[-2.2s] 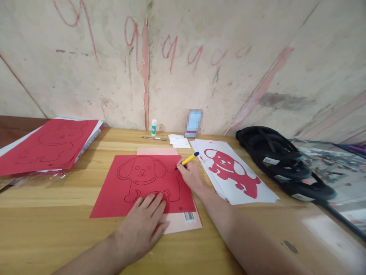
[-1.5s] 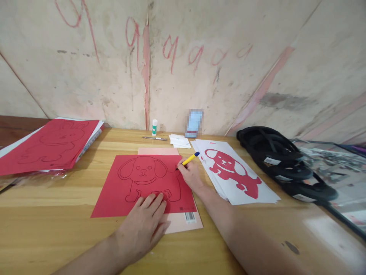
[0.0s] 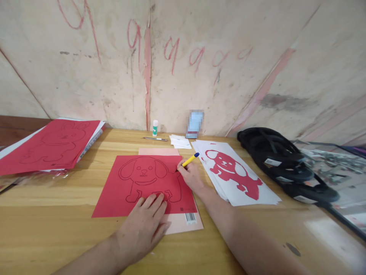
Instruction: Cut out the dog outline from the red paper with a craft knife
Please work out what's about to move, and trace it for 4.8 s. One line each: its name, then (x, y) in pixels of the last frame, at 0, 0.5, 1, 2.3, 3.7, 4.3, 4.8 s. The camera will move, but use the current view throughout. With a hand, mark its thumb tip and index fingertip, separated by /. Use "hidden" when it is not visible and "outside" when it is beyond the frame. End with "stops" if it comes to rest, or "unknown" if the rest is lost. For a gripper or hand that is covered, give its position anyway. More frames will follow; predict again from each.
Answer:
right hand: (179, 166)/(179, 169) (179, 167)/(179, 169) (178, 168)/(178, 170) (177, 168)/(177, 171) (183, 161)/(183, 162) (181, 162)/(181, 165) (181, 162)/(181, 165)

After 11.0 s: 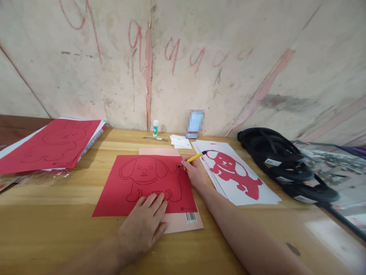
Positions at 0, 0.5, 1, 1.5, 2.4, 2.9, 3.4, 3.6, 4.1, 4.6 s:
yellow pen-style craft knife with blue cap: (194, 158) (196, 160) (193, 158) (183, 167) (180, 170) (184, 164) stops
right hand: (182, 161)/(183, 165) (183, 160)/(183, 158) (181, 160)/(181, 163) (169, 171)/(169, 169) (167, 173)/(167, 171) (173, 167)/(175, 169) stops

